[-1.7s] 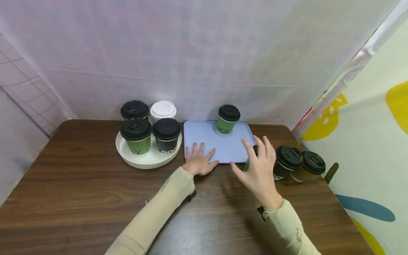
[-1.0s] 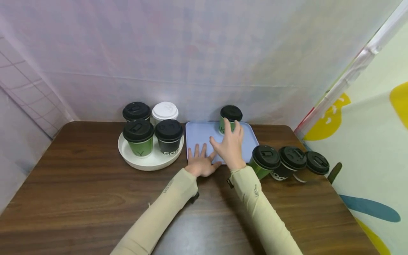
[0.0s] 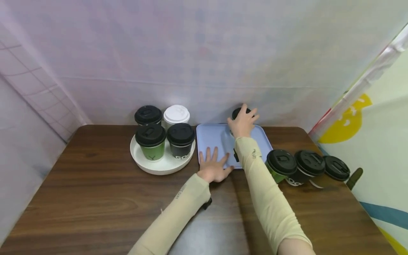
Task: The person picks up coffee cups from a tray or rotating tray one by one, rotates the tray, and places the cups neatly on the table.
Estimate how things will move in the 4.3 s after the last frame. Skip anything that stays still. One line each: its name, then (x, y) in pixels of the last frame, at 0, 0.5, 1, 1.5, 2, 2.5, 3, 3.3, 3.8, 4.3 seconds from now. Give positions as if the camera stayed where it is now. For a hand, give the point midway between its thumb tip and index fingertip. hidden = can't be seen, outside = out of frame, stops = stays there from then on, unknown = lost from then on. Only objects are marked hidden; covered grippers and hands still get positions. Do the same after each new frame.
green paper cup with black lid: (240, 120) (240, 122) (240, 122) (238, 124) (238, 133) (239, 139) (241, 146) (242, 152) (245, 159) (248, 165)
right hand: (235, 110) (235, 112) (235, 110) (232, 112) (233, 120) (233, 126) (235, 135) (237, 140) (238, 147) (242, 155)

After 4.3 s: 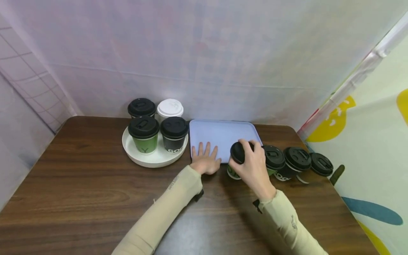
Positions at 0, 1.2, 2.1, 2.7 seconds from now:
left hand: (217, 152) (217, 152) (218, 154) (153, 164)
right hand: (233, 150) (231, 153) (233, 153) (223, 147)

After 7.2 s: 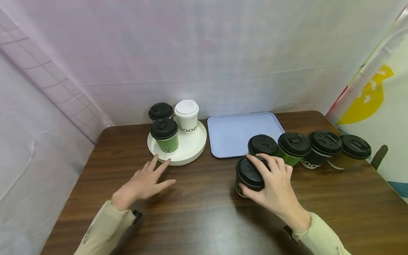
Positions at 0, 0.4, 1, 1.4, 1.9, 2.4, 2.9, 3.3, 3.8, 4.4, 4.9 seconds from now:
black paper cup with white lettering: (250, 176) (265, 180) (288, 180) (297, 179) (313, 176) (326, 175) (345, 175) (356, 175) (366, 178) (370, 178) (371, 177)
right hand: (242, 170) (258, 172) (280, 172) (290, 170) (308, 166) (322, 165) (346, 165) (357, 164) (366, 165) (368, 166) (369, 165)

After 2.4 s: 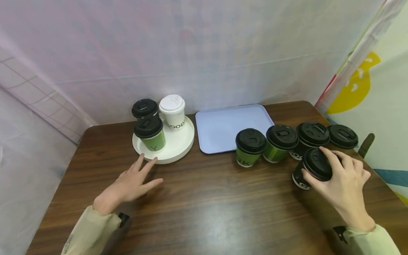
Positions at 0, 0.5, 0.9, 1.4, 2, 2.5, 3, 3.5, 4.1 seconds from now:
black paper cup with white lettering: (313, 169) (332, 168) (343, 168) (353, 169) (357, 170) (358, 169) (358, 169) (351, 168) (351, 168)
right hand: (309, 159) (334, 157) (344, 155) (353, 156) (355, 157) (356, 156) (360, 159) (330, 151) (183, 143)

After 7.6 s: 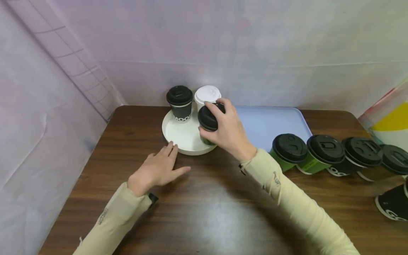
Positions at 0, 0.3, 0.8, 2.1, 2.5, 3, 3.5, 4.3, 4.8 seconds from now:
green paper cup with black lid: (210, 124) (215, 127) (218, 129) (222, 132) (224, 134) (227, 137) (230, 140) (234, 145) (236, 149)
right hand: (201, 116) (206, 118) (208, 121) (212, 124) (214, 125) (217, 128) (220, 132) (224, 137) (225, 141)

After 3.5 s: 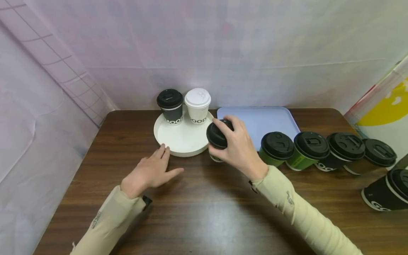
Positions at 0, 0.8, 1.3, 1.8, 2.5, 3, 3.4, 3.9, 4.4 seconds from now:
green paper cup with black lid: (219, 140) (224, 145) (226, 149) (227, 151) (231, 155) (233, 158) (235, 159) (237, 162) (239, 164)
right hand: (210, 132) (213, 137) (215, 141) (216, 144) (220, 148) (223, 151) (224, 152) (227, 155) (229, 158)

